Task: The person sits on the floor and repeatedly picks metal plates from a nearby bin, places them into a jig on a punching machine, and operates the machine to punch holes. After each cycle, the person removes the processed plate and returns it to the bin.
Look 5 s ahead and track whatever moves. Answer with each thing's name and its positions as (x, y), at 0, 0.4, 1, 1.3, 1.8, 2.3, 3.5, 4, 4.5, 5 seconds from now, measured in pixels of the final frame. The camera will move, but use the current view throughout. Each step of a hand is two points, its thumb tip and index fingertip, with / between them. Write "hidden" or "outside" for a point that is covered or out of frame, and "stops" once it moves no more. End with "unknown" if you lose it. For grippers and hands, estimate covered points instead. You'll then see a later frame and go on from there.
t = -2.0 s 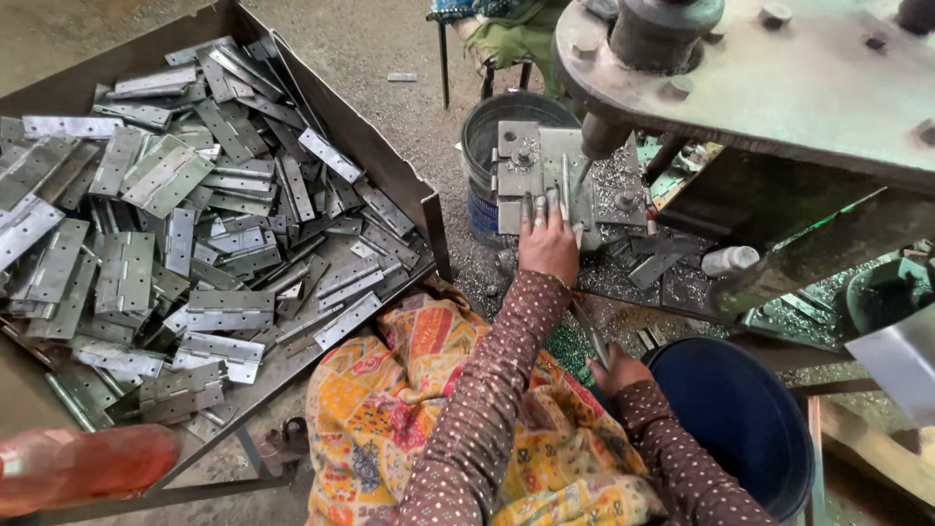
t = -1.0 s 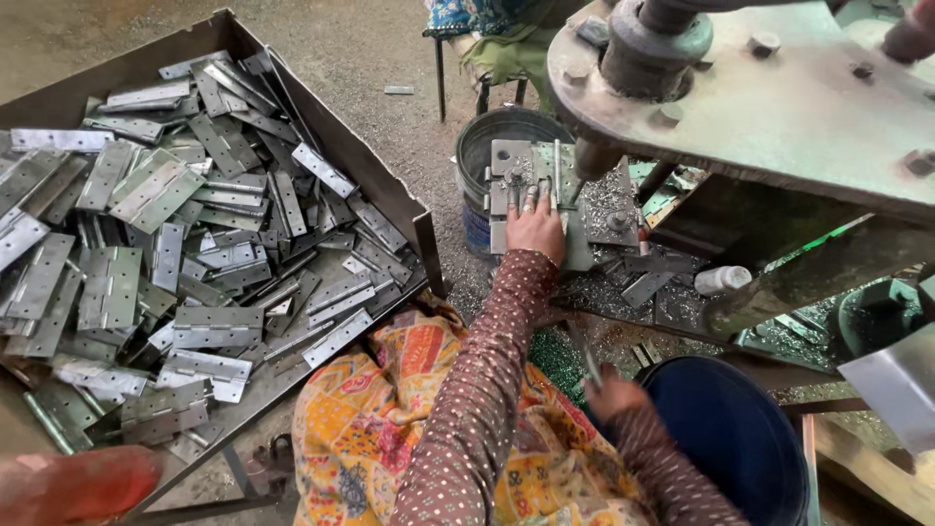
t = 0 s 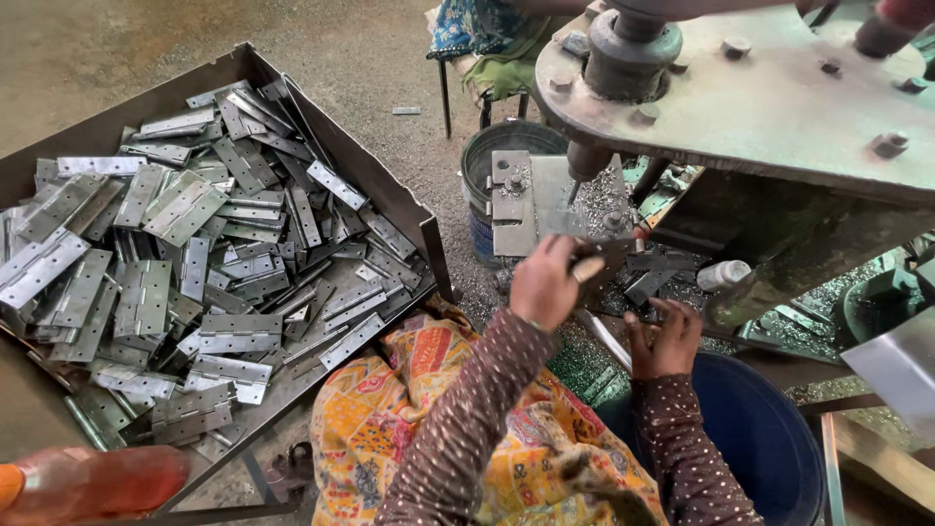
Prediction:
steel hinge plate: (596, 266) (527, 215) (564, 236) (565, 224) (560, 231) (558, 221) (554, 206) (557, 192) (554, 183) (556, 182)
metal machine lever handle: (609, 340) (607, 333) (608, 337) (600, 332) (596, 336) (597, 323) (599, 326) (597, 328) (591, 341) (592, 364)
left hand: (584, 256)/(573, 246) (561, 216)/(550, 205) (574, 270)/(556, 234) (563, 243)/(554, 222) (561, 243)/(554, 228) (560, 237)/(553, 231) (560, 242)/(553, 232) (560, 237)/(554, 228) (556, 237)/(551, 232) (555, 220)/(551, 223)
right hand: (625, 314)/(658, 302) (621, 320)/(649, 311) (619, 323)/(641, 316) (593, 356)/(626, 330) (591, 368)/(620, 348) (593, 360)/(618, 340) (590, 364)/(620, 341) (589, 364)/(618, 338) (588, 374)/(610, 353) (591, 382)/(618, 358)

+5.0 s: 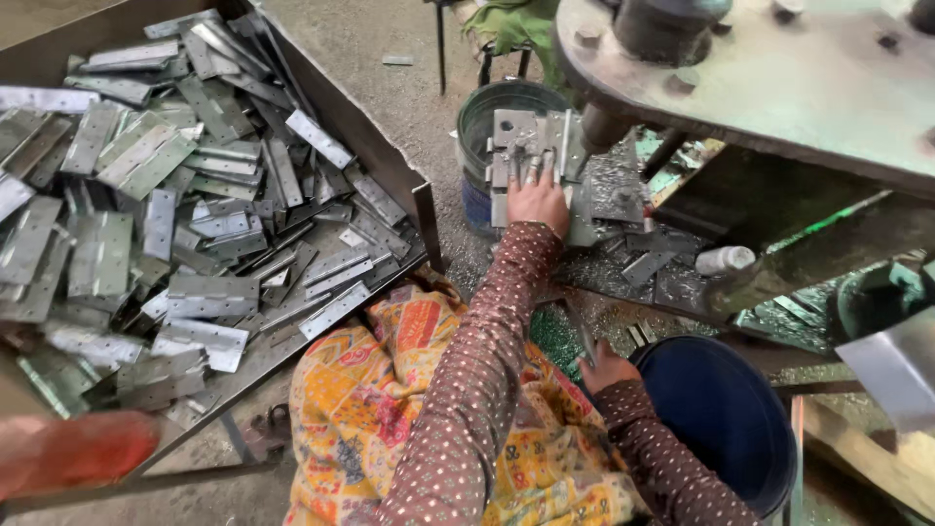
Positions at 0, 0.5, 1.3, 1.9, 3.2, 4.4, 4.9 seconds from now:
steel hinge plate: (212, 297) (212, 297) (294, 269) (577, 209) (575, 170) (574, 149) (570, 137)
metal machine lever handle: (583, 336) (626, 296) (612, 305) (599, 305) (593, 317) (592, 323) (588, 328)
left hand: (558, 187)/(553, 190) (371, 228)/(348, 221) (304, 267)/(311, 257) (578, 249)/(582, 223) (568, 219)/(561, 208) (568, 209)/(562, 202) (563, 194)/(557, 188)
right hand: (581, 355)/(609, 330) (614, 324)/(645, 316) (601, 328)/(628, 318) (587, 335)/(620, 320) (587, 350)/(608, 335) stops

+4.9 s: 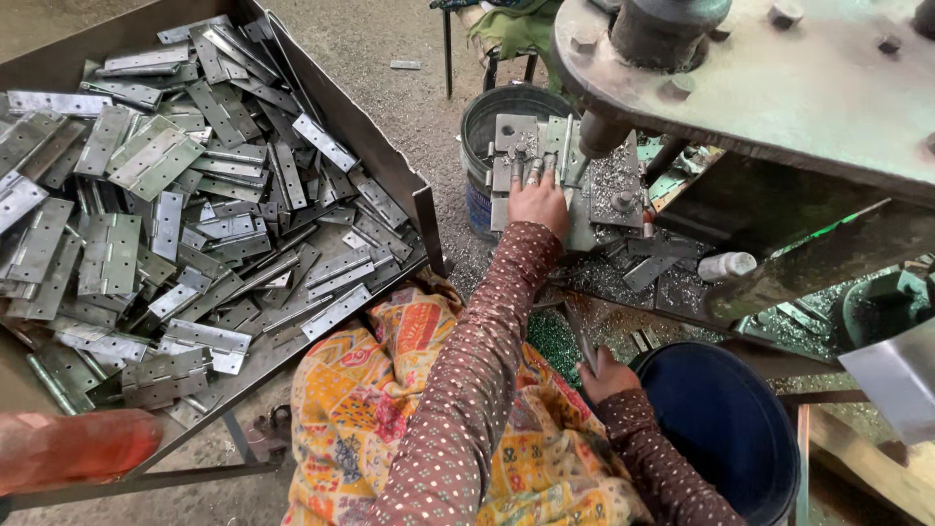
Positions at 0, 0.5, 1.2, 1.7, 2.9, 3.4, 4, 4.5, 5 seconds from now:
steel hinge plate: (564, 150) (566, 200) (541, 179) (532, 197) (565, 184) (570, 193) (568, 173) (561, 151) (575, 147)
metal machine lever handle: (583, 342) (595, 313) (605, 328) (607, 326) (600, 311) (598, 332) (594, 331) (591, 338) (622, 303)
left hand: (559, 206)/(554, 200) (566, 254)/(560, 243) (561, 176)/(546, 170) (523, 205)/(507, 186) (566, 220)/(560, 208) (565, 233)/(559, 221) (558, 224)/(559, 213) (562, 213)/(557, 212) (298, 289)/(268, 279)
right hand: (579, 358)/(601, 348) (604, 315)/(630, 301) (619, 307)/(640, 298) (617, 311)/(635, 305) (589, 337)/(614, 333) (589, 349)/(612, 343) (587, 350)/(612, 344) (586, 364)/(602, 363) (607, 331)/(646, 330)

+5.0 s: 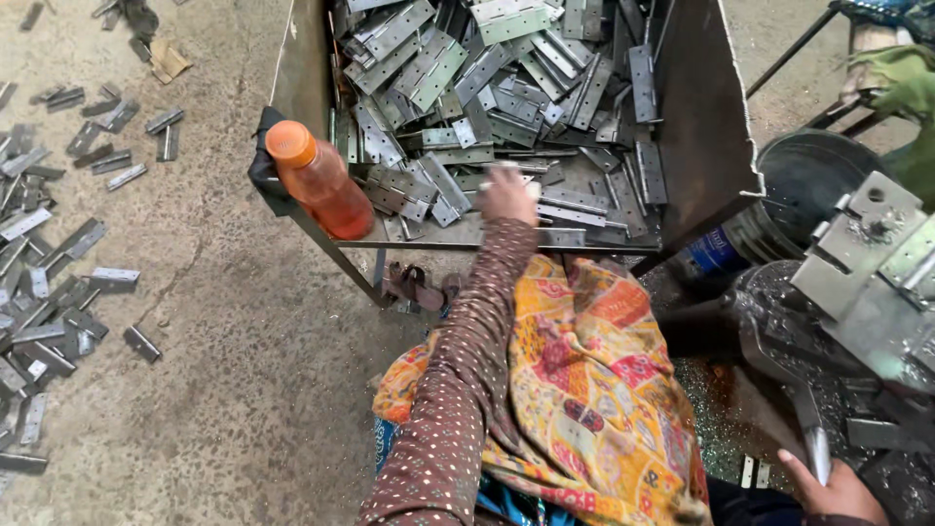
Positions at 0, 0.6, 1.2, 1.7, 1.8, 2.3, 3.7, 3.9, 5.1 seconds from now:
steel hinge plate: (443, 190) (437, 184) outside (932, 338) (932, 330) (928, 337) outside outside (916, 325)
metal machine lever handle: (812, 435) (816, 443) (788, 441) (781, 439) (778, 436) (771, 442) (782, 431) (734, 446) (819, 461)
left hand: (527, 196)/(511, 171) (446, 197)/(425, 183) (827, 285)/(834, 248) (868, 358)/(873, 320) (864, 345)/(873, 316) (862, 348)/(871, 321) (866, 318)/(861, 302) (869, 312)/(861, 303) (854, 321)/(900, 303)
right hand: (775, 447)/(813, 477) (775, 443)/(804, 456) (758, 452)/(787, 474) (751, 449)/(781, 468) (750, 448)/(779, 466) (755, 449)/(783, 458) (748, 445)/(772, 466) (715, 451)/(737, 460) (862, 456)/(882, 468)

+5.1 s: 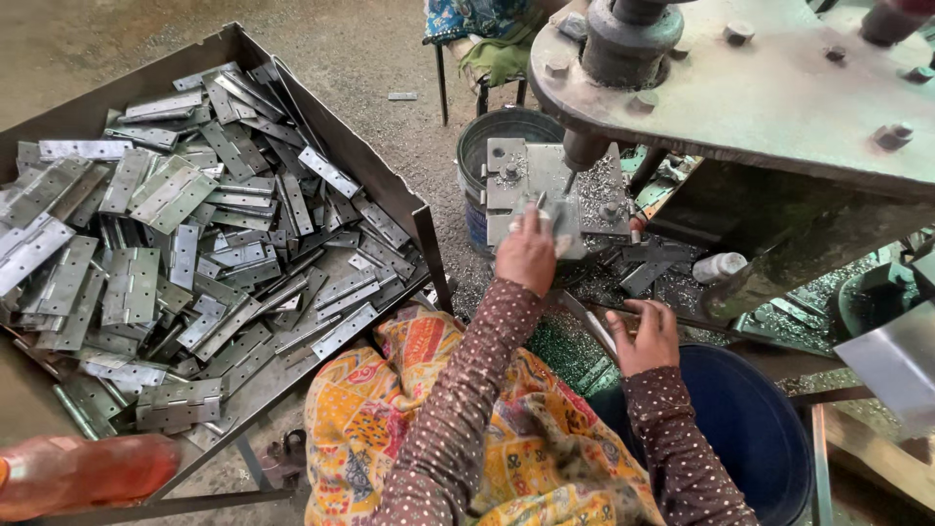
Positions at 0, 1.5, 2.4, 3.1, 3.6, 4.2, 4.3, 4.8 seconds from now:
steel hinge plate: (544, 219) (556, 196) (550, 171) (560, 164) stops
steel hinge plate: (178, 405) (178, 405) (178, 405) (178, 405) (163, 398) (436, 221) (503, 205) (545, 233)
metal machine lever handle: (600, 333) (591, 341) (598, 326) (627, 308) (618, 314) (607, 320) stops
left hand: (538, 234)/(548, 205) (558, 241)/(551, 227) (555, 227)/(549, 223) (403, 254)/(393, 241) (209, 382)/(193, 380) (425, 230)/(404, 206) (486, 230)/(464, 199) (566, 269)/(544, 242)
right hand: (610, 311)/(633, 305) (583, 370)/(608, 356) (586, 357)/(614, 352) (616, 335)/(649, 339) unknown

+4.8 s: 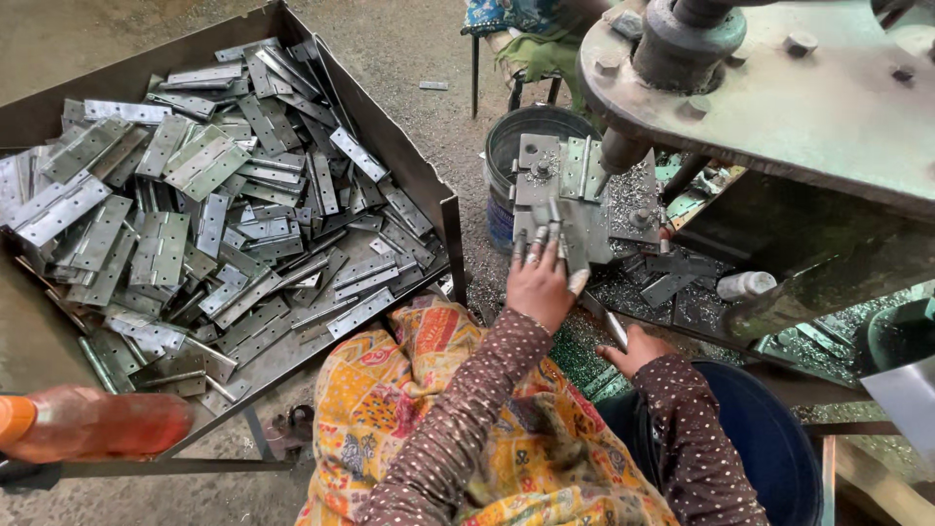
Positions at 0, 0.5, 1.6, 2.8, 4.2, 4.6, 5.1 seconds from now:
steel hinge plate: (562, 234) (581, 218) (582, 189) (576, 199) (578, 217) (576, 212) (578, 194)
metal machine lever handle: (612, 327) (600, 355) (616, 333) (603, 322) (597, 354) (615, 328) (604, 345)
left hand: (581, 272)/(561, 243) (584, 260)/(574, 237) (581, 244)/(578, 233) (581, 254)/(578, 240) (578, 246)/(571, 230) stops
right hand: (599, 352)/(634, 346) (599, 373)/(621, 372) (604, 363)/(631, 361) (612, 336)/(636, 335) (593, 365)/(620, 357) (603, 353)/(628, 348) (600, 367)/(619, 359)

